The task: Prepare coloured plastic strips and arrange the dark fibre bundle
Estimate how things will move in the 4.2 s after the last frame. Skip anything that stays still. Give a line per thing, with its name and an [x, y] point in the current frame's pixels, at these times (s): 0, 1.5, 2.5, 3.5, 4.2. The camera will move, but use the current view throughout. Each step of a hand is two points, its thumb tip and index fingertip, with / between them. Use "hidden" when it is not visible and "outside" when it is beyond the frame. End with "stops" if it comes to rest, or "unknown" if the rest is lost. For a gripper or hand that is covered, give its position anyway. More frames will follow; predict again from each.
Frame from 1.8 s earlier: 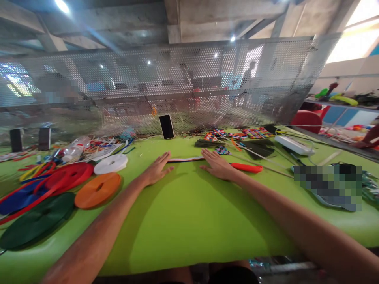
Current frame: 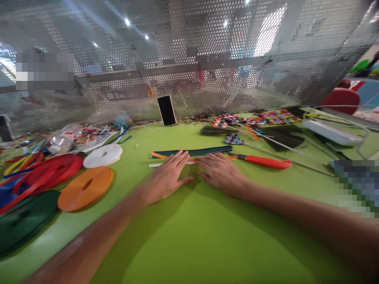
left hand: [193, 180]/[191, 158] [191, 185]/[190, 163] [191, 188]/[191, 165] stops

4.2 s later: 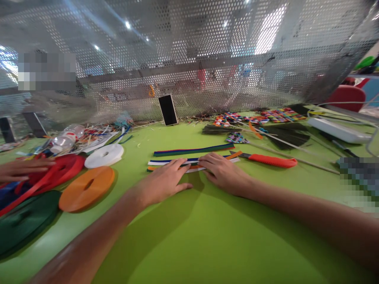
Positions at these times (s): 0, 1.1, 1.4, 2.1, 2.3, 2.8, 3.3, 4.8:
left hand: [192, 186]/[191, 165] [190, 175]/[186, 159] [191, 173]/[187, 156] [190, 175]/[187, 160] [191, 175]/[188, 158] [192, 177]/[187, 158] [192, 176]/[187, 157] [192, 184]/[191, 161]
right hand: [204, 169]/[197, 167] [201, 165]/[198, 159] [199, 164]/[194, 154] [199, 165]/[196, 159] [199, 165]/[196, 158] [196, 166]/[194, 154] [197, 166]/[194, 156] [201, 186]/[195, 158]

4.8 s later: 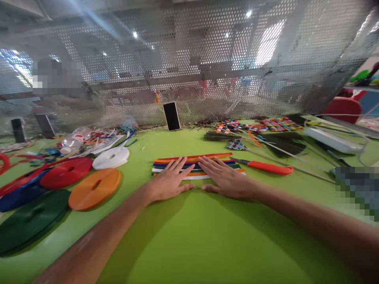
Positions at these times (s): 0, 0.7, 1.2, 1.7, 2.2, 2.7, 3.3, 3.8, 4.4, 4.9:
bunch of coloured plastic strips: [196, 166] [195, 167] [195, 167] [195, 167] [191, 168] [187, 168] [194, 163] stops
dark fibre bundle: [220, 136] [220, 136] [220, 136] [220, 136] [220, 136] [220, 136] [220, 136] [220, 136] [222, 135] [212, 141]
left hand: [195, 187]/[193, 166] [197, 186]/[195, 164] [198, 186]/[195, 165] [199, 185]/[195, 165] [175, 162]/[175, 160] [164, 158]/[166, 161] [149, 149]/[153, 148] [145, 149]/[145, 150] [139, 149]/[141, 146] [139, 145]/[142, 144]
right hand: [203, 189]/[197, 163] [199, 185]/[195, 166] [199, 184]/[195, 170] [199, 184]/[195, 169] [205, 169]/[198, 161] [205, 163]/[200, 158] [212, 157]/[206, 153] [228, 139]/[222, 136] [240, 131]/[237, 135] unknown

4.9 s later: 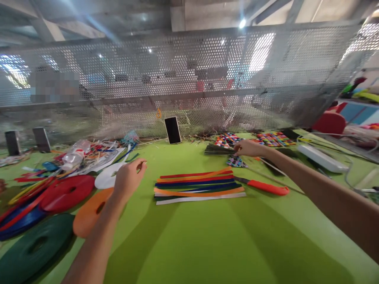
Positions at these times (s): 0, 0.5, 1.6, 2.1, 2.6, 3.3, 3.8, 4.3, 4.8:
dark fibre bundle: [215, 159] [202, 171] [205, 190] [204, 187] [205, 183] [205, 186] [207, 188] [209, 200] [210, 200]
left hand: [144, 164]/[147, 162] [188, 185]/[188, 161] [195, 195]/[199, 192] [199, 201]/[198, 171] [201, 193]/[195, 178] [201, 192]/[199, 190] [202, 194]/[200, 194] [208, 198]/[208, 195] [206, 194]/[206, 199]

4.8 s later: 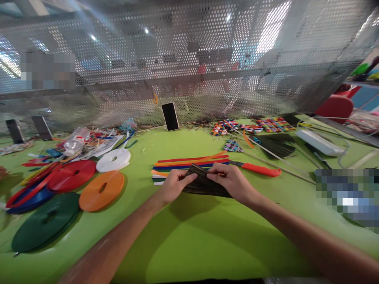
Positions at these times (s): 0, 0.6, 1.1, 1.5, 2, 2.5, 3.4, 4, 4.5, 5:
left hand: [198, 176]/[200, 181] [198, 175]/[201, 176] [201, 185]/[199, 179] [201, 185]/[197, 179] [200, 188]/[198, 177] [199, 192]/[197, 185] [201, 195]/[192, 199] [199, 192]/[196, 192] [199, 186]/[199, 181] [205, 196]/[207, 188]
right hand: [208, 174]/[208, 180] [210, 174]/[204, 175] [211, 174]/[207, 174] [208, 190]/[199, 175] [205, 190]/[196, 173] [202, 195]/[196, 178] [202, 195]/[195, 183] [205, 193]/[197, 181] [204, 196]/[195, 170] [200, 198]/[195, 171]

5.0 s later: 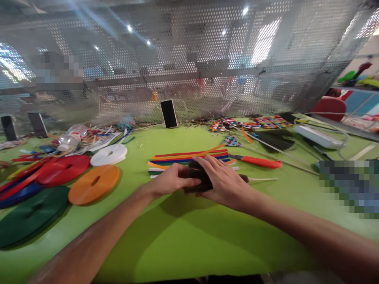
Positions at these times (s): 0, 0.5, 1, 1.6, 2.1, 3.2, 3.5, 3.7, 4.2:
dark fibre bundle: [203, 178] [209, 186] [217, 186] [219, 189] [219, 182] stops
left hand: [202, 185]/[205, 179] [205, 189]/[205, 185] [204, 176]/[201, 177] [204, 188]/[202, 181] [203, 178]/[196, 176] [204, 180]/[196, 181] stops
right hand: [198, 190]/[192, 161] [204, 178]/[210, 179] [203, 175]/[209, 174] [202, 181]/[202, 177] [206, 181]/[209, 182] [206, 172]/[205, 172] [206, 170]/[206, 172] stops

